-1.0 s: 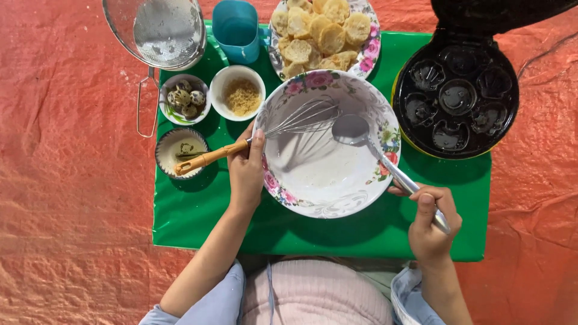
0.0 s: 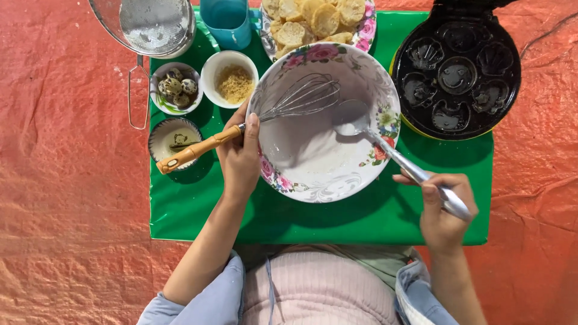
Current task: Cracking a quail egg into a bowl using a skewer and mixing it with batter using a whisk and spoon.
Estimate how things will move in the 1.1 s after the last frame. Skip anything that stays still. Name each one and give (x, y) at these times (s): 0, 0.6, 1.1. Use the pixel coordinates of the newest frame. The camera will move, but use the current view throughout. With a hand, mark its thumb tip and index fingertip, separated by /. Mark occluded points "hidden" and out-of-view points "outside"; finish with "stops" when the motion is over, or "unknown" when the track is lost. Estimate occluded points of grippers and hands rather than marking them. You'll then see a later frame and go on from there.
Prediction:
metal ladle spoon: (397, 157) (394, 169) (418, 157)
right hand: (430, 185)/(423, 187) (406, 192)/(416, 188) (460, 151)/(468, 160)

